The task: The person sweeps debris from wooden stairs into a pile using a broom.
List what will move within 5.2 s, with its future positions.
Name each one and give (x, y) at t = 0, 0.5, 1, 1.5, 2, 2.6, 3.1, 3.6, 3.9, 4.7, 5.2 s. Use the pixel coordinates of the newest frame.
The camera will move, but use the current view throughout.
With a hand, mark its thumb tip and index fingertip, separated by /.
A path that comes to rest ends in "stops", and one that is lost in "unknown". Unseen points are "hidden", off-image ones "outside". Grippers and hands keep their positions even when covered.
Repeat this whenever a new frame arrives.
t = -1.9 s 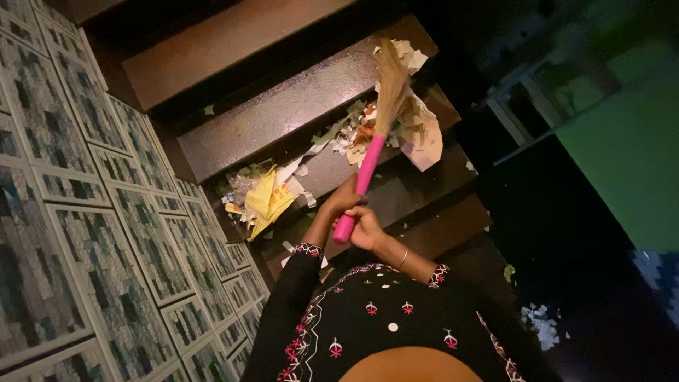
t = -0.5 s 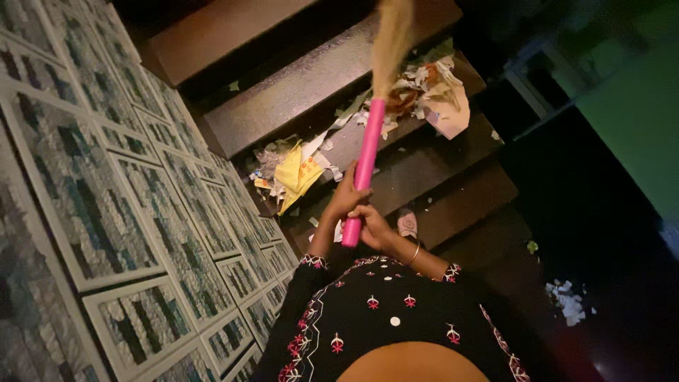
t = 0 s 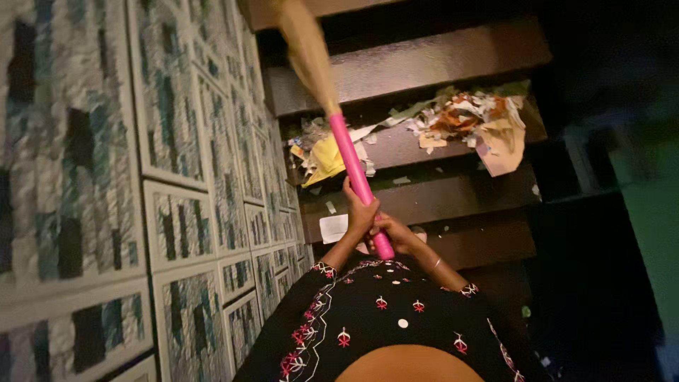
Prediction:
grass broom with pink handle: (337, 122) (342, 137) (308, 149) (351, 127) (373, 135) (490, 109) (434, 100) (404, 116) (383, 127) (368, 138) (350, 135)
small white paper scrap: (300, 56) (300, 56) (300, 56) (300, 56) (300, 56) (300, 56) (300, 56) (300, 56) (324, 46) (257, 94) (257, 94)
left hand: (375, 199)/(347, 175) (373, 186)/(349, 164) (363, 194)/(325, 179) (369, 181)/(349, 154) (411, 194)/(412, 195) (484, 201)/(484, 195) (450, 155)/(449, 158) (441, 162)/(442, 165) (438, 172)/(439, 175) (429, 193)/(437, 191) (424, 177)/(432, 176)
right hand: (374, 232)/(368, 221) (359, 209)/(357, 209) (360, 219)/(357, 218) (352, 197)/(351, 197) (399, 222)/(397, 209) (452, 218)/(459, 210) (423, 170)/(432, 169) (423, 188)/(429, 171) (425, 201)/(428, 182) (433, 234)/(431, 193) (446, 210)/(431, 181)

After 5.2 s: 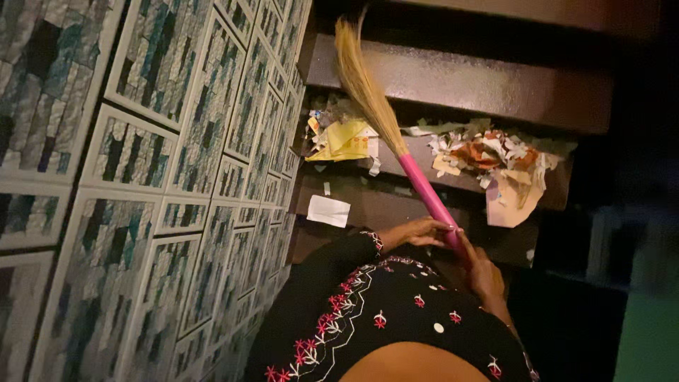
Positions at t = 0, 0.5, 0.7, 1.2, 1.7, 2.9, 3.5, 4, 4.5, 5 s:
grass broom with pink handle: (404, 155) (443, 103) (440, 111) (416, 110) (443, 140) (379, 95) (388, 141) (396, 149) (375, 114) (377, 137)
left hand: (456, 225)/(463, 226) (491, 150)/(494, 154) (483, 146)/(491, 148) (472, 127)/(484, 130) (498, 209)/(486, 191) (423, 129)/(414, 123) (453, 168)/(461, 172) (464, 199)/(463, 203) (417, 162)/(417, 165) (418, 177)/(422, 190)
right hand: (464, 264)/(463, 231) (491, 179)/(488, 156) (489, 167)/(484, 150) (502, 158)/(478, 138) (495, 250)/(500, 215) (415, 163)/(419, 134) (471, 202)/(459, 175) (472, 245)/(467, 211) (413, 203)/(416, 176) (403, 212)/(402, 195)

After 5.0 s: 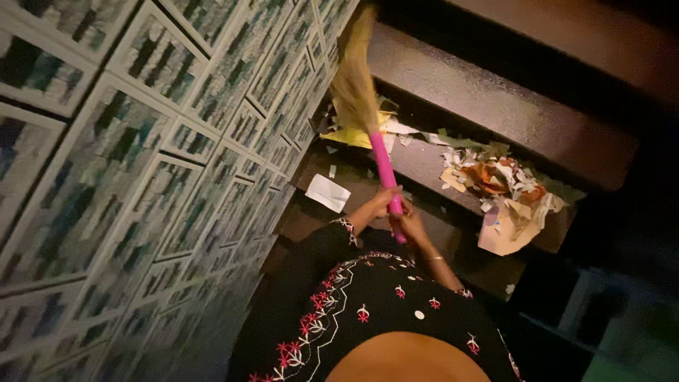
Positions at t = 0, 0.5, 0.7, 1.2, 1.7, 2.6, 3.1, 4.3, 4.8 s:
grass broom with pink handle: (376, 134) (387, 106) (399, 109) (388, 103) (390, 108) (372, 114) (379, 111) (450, 138) (481, 143)
left hand: (409, 182)/(411, 195) (406, 155)/(399, 151) (403, 175)/(396, 156) (388, 184)/(382, 172) (395, 181)/(384, 169) (381, 191)/(373, 181) (386, 182)/(377, 171) (449, 186)/(445, 184) (471, 196)/(467, 194)
right hand: (388, 214)/(390, 197) (393, 177)/(391, 170) (388, 195)/(395, 179) (375, 205)/(379, 188) (382, 205)/(385, 190) (367, 215)/(370, 199) (373, 206)/(375, 189) (430, 194)/(428, 191) (455, 203)/(452, 199)

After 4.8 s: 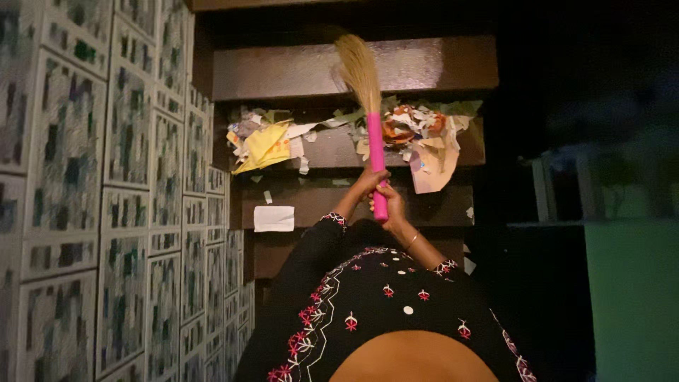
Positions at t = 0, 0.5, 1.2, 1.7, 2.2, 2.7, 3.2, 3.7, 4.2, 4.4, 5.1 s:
grass broom with pink handle: (375, 122) (408, 116) (444, 124) (457, 127) (464, 132) (461, 140) (489, 148) (413, 121) (317, 117) (300, 116) (381, 124)
left hand: (390, 172)/(388, 172) (419, 170)/(414, 173) (442, 177)/(432, 172) (444, 182)/(431, 174) (442, 187)/(430, 173) (441, 189)/(430, 177) (447, 198)/(445, 178) (411, 178)/(404, 164) (355, 174)/(340, 164) (349, 169)/(334, 164) (404, 173)/(387, 166)
right hand: (379, 186)/(377, 183) (404, 182)/(401, 179) (427, 187)/(424, 184) (430, 187)/(424, 186) (427, 190)/(422, 188) (413, 192)/(413, 191) (415, 197)/(422, 193) (387, 200)/(392, 190) (348, 203)/(346, 186) (346, 202)/(342, 182) (390, 195)/(388, 189)

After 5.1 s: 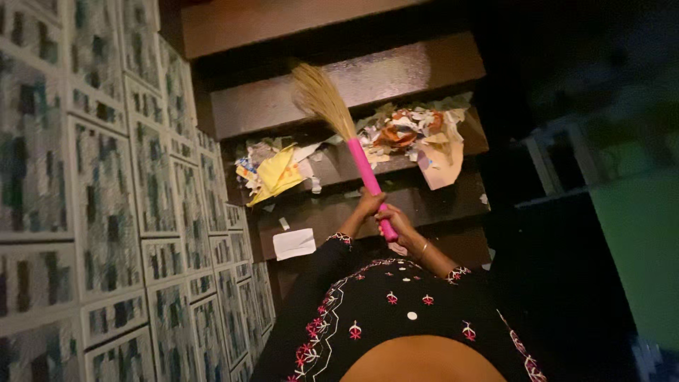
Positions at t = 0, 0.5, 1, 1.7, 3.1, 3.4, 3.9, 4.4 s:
grass broom with pink handle: (355, 146) (401, 141) (452, 137) (486, 142) (342, 132) (344, 129) (403, 133) (442, 177)
left hand: (389, 189)/(372, 184) (426, 192)/(410, 185) (462, 195)/(438, 184) (472, 211)/(457, 197) (363, 189)/(366, 193) (365, 191)/(366, 188) (401, 208)/(399, 206) (431, 234)/(428, 236)
right hand: (378, 214)/(376, 209) (410, 214)/(411, 209) (441, 208)/(442, 205) (452, 221)/(456, 220) (343, 213)/(358, 188) (349, 225)/(357, 203) (376, 229)/(391, 212) (400, 246)/(415, 231)

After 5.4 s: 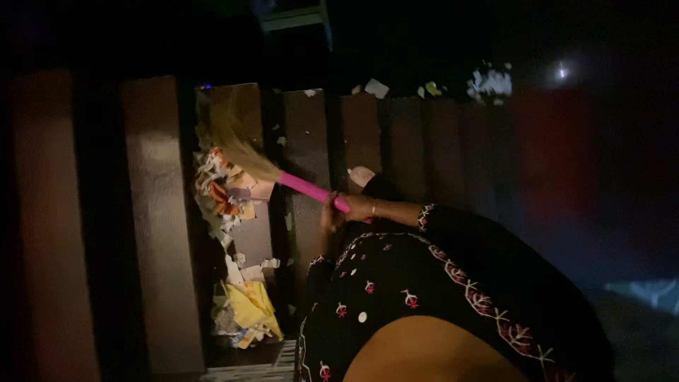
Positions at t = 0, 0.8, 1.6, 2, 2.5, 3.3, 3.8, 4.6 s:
grass broom with pink handle: (282, 178) (292, 188) (300, 176) (300, 175) (297, 186) (292, 180) (272, 192) (274, 205)
pile of orange and white scraps: (221, 186) (233, 194) (180, 209) (175, 233) (175, 261) (169, 277) (160, 291) (161, 239)
peach paper sheet: (255, 185) (264, 195) (217, 205) (216, 227) (213, 253) (205, 269) (203, 275) (201, 233)
left hand: (333, 186)/(342, 186) (345, 194)/(351, 194) (363, 184)/(364, 185) (366, 172)/(364, 172) (362, 173)/(367, 175) (371, 174)/(370, 174) (357, 181)/(355, 179) (337, 198)/(335, 202)
right hand: (341, 220)/(333, 201) (357, 227)/(339, 206) (377, 215)/(362, 191) (384, 203)/(369, 181) (383, 203)/(366, 184) (386, 207)/(364, 185) (383, 204)/(362, 182) (354, 222)/(344, 210)

